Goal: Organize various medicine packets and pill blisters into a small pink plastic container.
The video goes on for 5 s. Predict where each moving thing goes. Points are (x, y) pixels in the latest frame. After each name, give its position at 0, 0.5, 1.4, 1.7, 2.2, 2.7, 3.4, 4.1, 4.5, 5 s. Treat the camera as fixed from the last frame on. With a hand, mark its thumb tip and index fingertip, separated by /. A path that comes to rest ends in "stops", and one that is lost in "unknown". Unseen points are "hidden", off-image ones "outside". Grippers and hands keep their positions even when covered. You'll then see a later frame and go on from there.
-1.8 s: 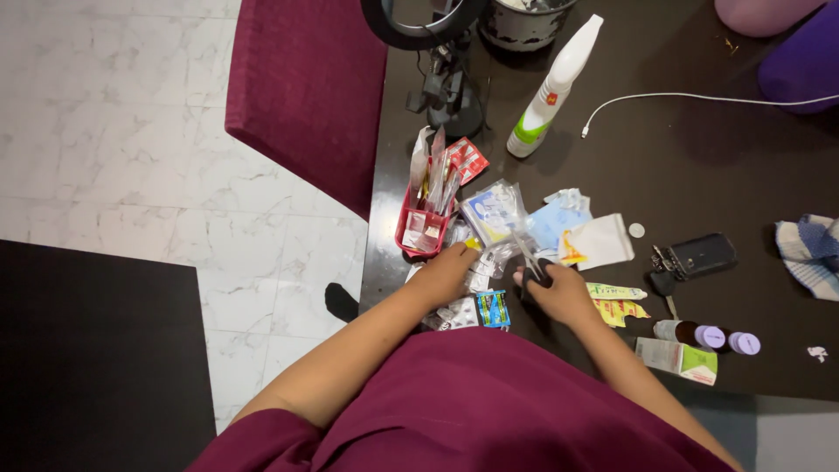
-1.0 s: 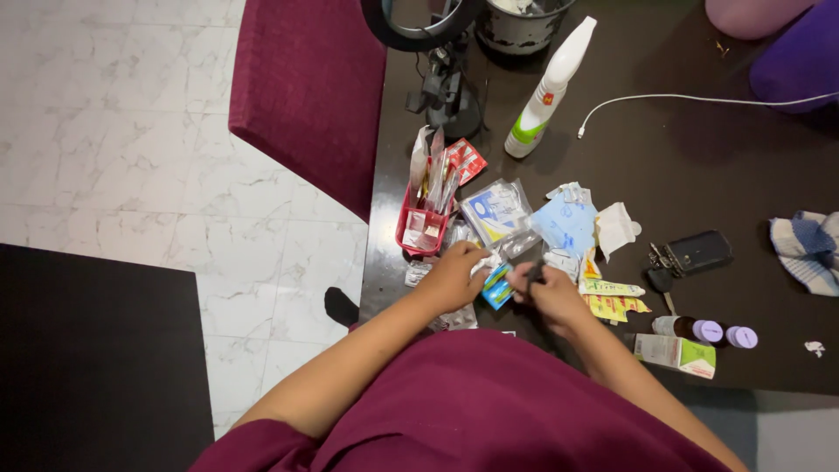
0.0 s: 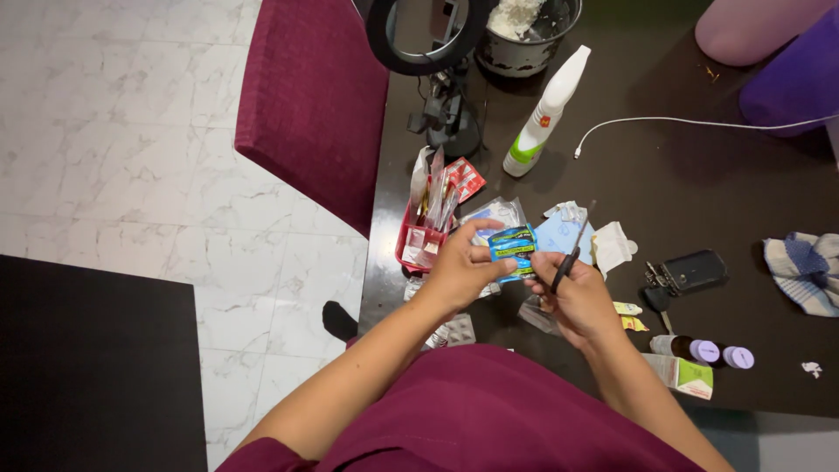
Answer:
black-handled scissors: (570, 258) (523, 305) (506, 281) (504, 281) (472, 320) (468, 315) (538, 278) (481, 311) (488, 330) (490, 327)
blue and green sachet: (513, 253) (408, 241) hidden hidden hidden hidden hidden hidden hidden hidden
small zip bag with white label: hidden (446, 329) (446, 329) (446, 329) (446, 329) (446, 323) (486, 284) (471, 264) (492, 301) (503, 302)
left hand: (512, 264)/(505, 233) (411, 248)/(409, 226) (463, 282)/(469, 282) (461, 275)/(464, 274) (415, 264)/(412, 247) (433, 311)/(436, 295) (485, 276)/(487, 282) (474, 267)/(480, 261) (479, 304)/(489, 294) (491, 306)/(496, 295)
right hand: (541, 259)/(532, 262) (525, 318)/(538, 304) (492, 293)/(493, 300) (485, 289)/(488, 296) (479, 331)/(482, 316) (478, 329)/(483, 314) (506, 295)/(500, 300) (471, 324)/(490, 320) (463, 337)/(495, 326) (479, 331)/(499, 334)

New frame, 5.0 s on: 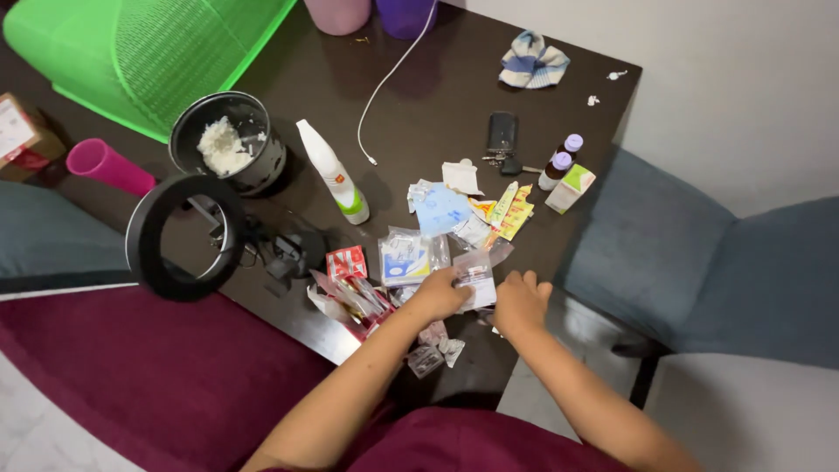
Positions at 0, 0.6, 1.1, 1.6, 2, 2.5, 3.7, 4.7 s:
small pink plastic container: (367, 317) (367, 317) (367, 317) (367, 317) (367, 317) (342, 351) (240, 367) (361, 322)
black-handled scissors: (493, 301) (493, 296) (469, 307) (464, 316) (459, 313) (452, 308) stops
small zip bag with white label: (475, 281) (375, 271) (341, 272) (356, 268) (347, 260) (330, 264) (225, 235) (347, 247)
black ring light on stand: (216, 245) (216, 245) (216, 245) (216, 245) (216, 245) (216, 245) (142, 228) (120, 187)
left hand: (473, 292)/(465, 283) (370, 283)/(375, 276) (338, 285)/(339, 272) (352, 281)/(360, 268) (342, 271)/(346, 260) (325, 273)/(321, 259) (228, 252)/(224, 231) (346, 262)/(344, 249)
right hand: (489, 313)/(499, 297) (484, 315)/(498, 292) (471, 327)/(490, 305) (469, 334)/(480, 326) (411, 304)/(421, 297) (325, 345)/(331, 300) (198, 263)/(204, 253) (318, 327)/(304, 297)

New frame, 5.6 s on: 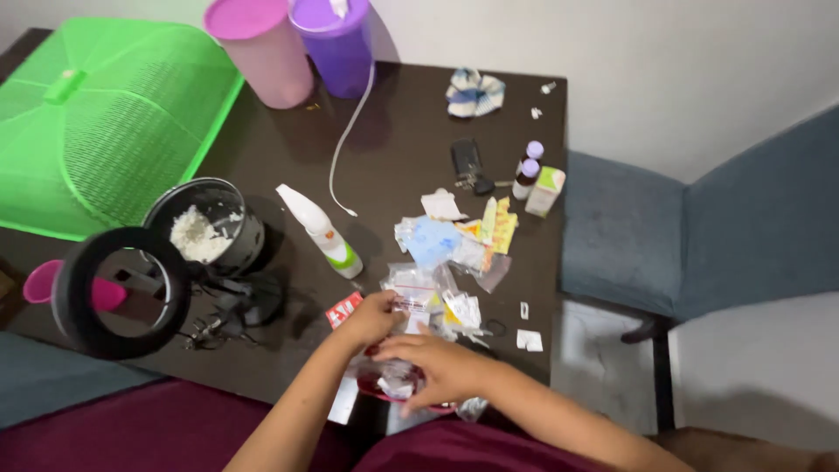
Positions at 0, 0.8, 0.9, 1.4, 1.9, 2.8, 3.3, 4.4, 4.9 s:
small pink plastic container: (400, 385) (278, 429) (282, 415) (213, 433) (205, 429) outside stops
small zip bag with white label: (413, 299) (288, 329) (276, 335) (259, 332) (263, 335) (266, 342) (262, 335) (262, 336) (271, 337)
long white packet in clear wrap: hidden hidden hidden hidden hidden (261, 331) (276, 296) (265, 346) (265, 346)
left hand: (408, 312)/(411, 306) (284, 345)/(279, 335) (271, 351)/(265, 344) (258, 345)/(255, 347) (259, 351)/(257, 341) (259, 360)/(253, 343) (257, 353)/(251, 338) (254, 353)/(249, 337) (265, 355)/(259, 339)
right hand: (407, 416)/(379, 361) (319, 360)/(307, 336) (318, 346)/(313, 326) (285, 352)/(273, 321) (296, 361)/(284, 322) (311, 330)/(304, 313) (313, 290)/(308, 266) (310, 363)/(302, 337) (324, 354)/(308, 332)

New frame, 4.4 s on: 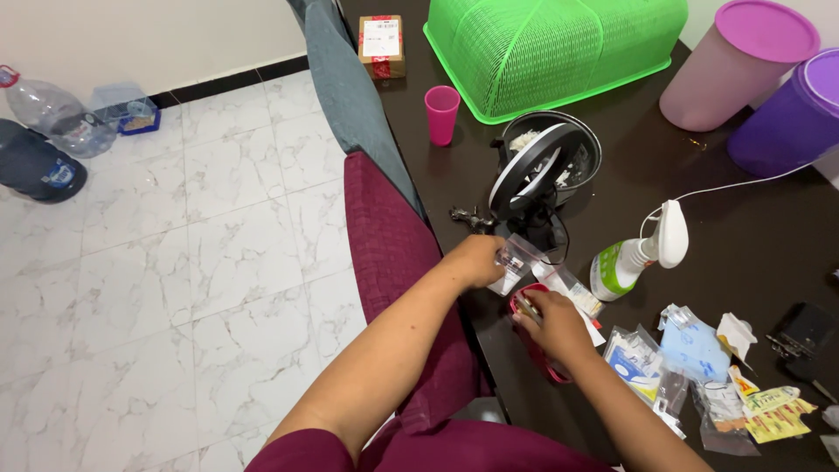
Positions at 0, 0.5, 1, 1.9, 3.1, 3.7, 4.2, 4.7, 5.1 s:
small pink plastic container: (541, 334) (541, 334) (541, 334) (541, 334) (541, 334) (541, 334) (536, 366) (630, 428) (692, 460)
small zip bag with white label: (515, 265) (516, 271) (521, 273) (510, 273) (503, 277) (516, 275) (531, 296) (623, 378) (656, 419)
orange and silver medicine packet: hidden hidden (539, 318) (507, 309) (516, 299) (611, 311) (652, 323) stops
left hand: (501, 270)/(504, 255) (502, 278)/(504, 262) (505, 280)/(508, 266) (494, 280)/(497, 264) (489, 286)/(491, 270) (507, 288)/(506, 267) (515, 302)/(514, 289) (602, 385)/(602, 368) (644, 414)/(642, 403)
right hand: (518, 317)/(529, 294) (525, 319)/(528, 292) (541, 322)/(547, 292) (523, 301)/(533, 282) (508, 313)/(516, 291) (616, 311)/(618, 313) (544, 348)/(554, 328) (640, 448)/(615, 418) outside/(695, 461)

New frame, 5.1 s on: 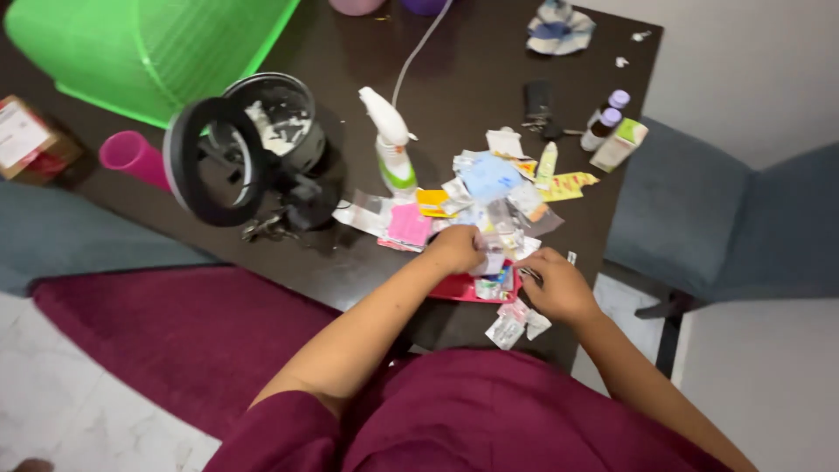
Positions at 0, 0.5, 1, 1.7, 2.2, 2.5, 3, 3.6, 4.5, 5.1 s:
small pink plastic container: (472, 283) (461, 261) stops
small zip bag with white label: (490, 254) (493, 232) (476, 234) (455, 239) (457, 233) (455, 228) (446, 228) (443, 228) (457, 244) (449, 217)
white foil blister piece: (505, 330) (497, 317) (503, 291) (503, 291) (503, 291) (503, 291) (503, 291) (511, 283) (461, 251) (443, 228)
pale pink blister piece: (515, 311) (515, 311) (515, 311) (515, 311) (515, 311) (515, 311) (515, 311) (515, 311) (515, 311) (525, 270)
left hand: (480, 258)/(476, 251) (485, 236)/(483, 224) (467, 239)/(469, 191) (448, 242)/(430, 208) (455, 223)/(463, 197) (451, 232)/(454, 216) (439, 230)/(438, 219) (437, 232)/(434, 216) (456, 245)/(455, 236) (441, 222)/(439, 210)
right hand: (526, 279)/(517, 266) (499, 320)/(500, 300) (512, 243)/(517, 220) (471, 245)/(466, 227) (482, 241)/(479, 224) (475, 235)/(474, 216) (540, 240)/(546, 226) (519, 292)/(526, 288) (473, 254)/(481, 234) (520, 281)/(536, 260)

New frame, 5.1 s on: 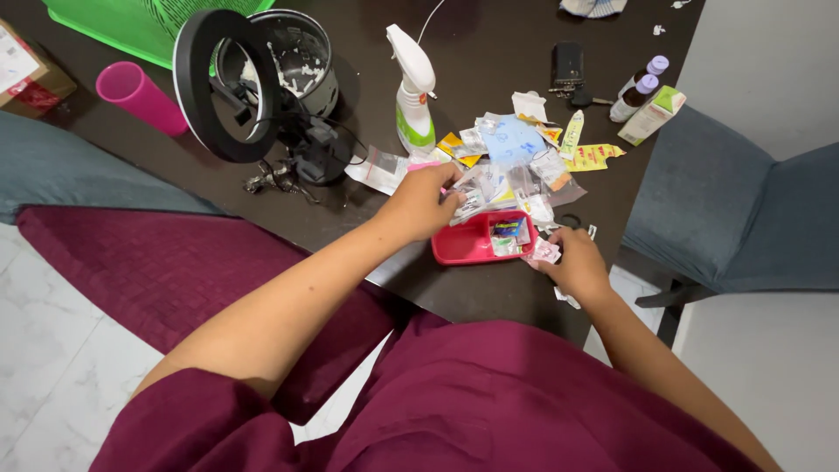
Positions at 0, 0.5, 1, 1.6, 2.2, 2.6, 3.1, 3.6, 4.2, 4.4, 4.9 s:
small zip bag with white label: (472, 194) (457, 191) (478, 218) (431, 214) (399, 160) (384, 173) (408, 169) (420, 163) hidden hidden hidden
bag with pink pill blister: (422, 168) (422, 168) (422, 168) (422, 168) (422, 168) (407, 170) (423, 145) (442, 142) (444, 118) (453, 138) (446, 136)
empty clear zip bag: hidden (522, 182) (522, 182) (526, 182) (573, 60) (560, 31) stops
white foil blister piece: (469, 203) (459, 200) (504, 251) (510, 269) stops
pale pink blister piece: (544, 252) (557, 242) (519, 255) (510, 293) stops
left hand: (464, 199)/(462, 187) (451, 202)/(446, 189) (488, 220)/(485, 213) (432, 208)/(432, 213) (394, 168)/(388, 152) (370, 165)/(372, 151) (414, 146)/(413, 151) (433, 156)/(433, 149) (429, 142)/(439, 136) (430, 142)/(446, 140) (436, 148)/(436, 147)
right hand: (535, 264)/(552, 243) (551, 251)/(561, 241) (522, 253)/(512, 246) (518, 211)/(529, 215) (538, 126)/(579, 125) (413, 195)/(416, 165) (446, 159)/(434, 154) (475, 153)/(456, 158) (438, 180)/(443, 145) (455, 172)/(468, 129) (492, 158)/(500, 142)

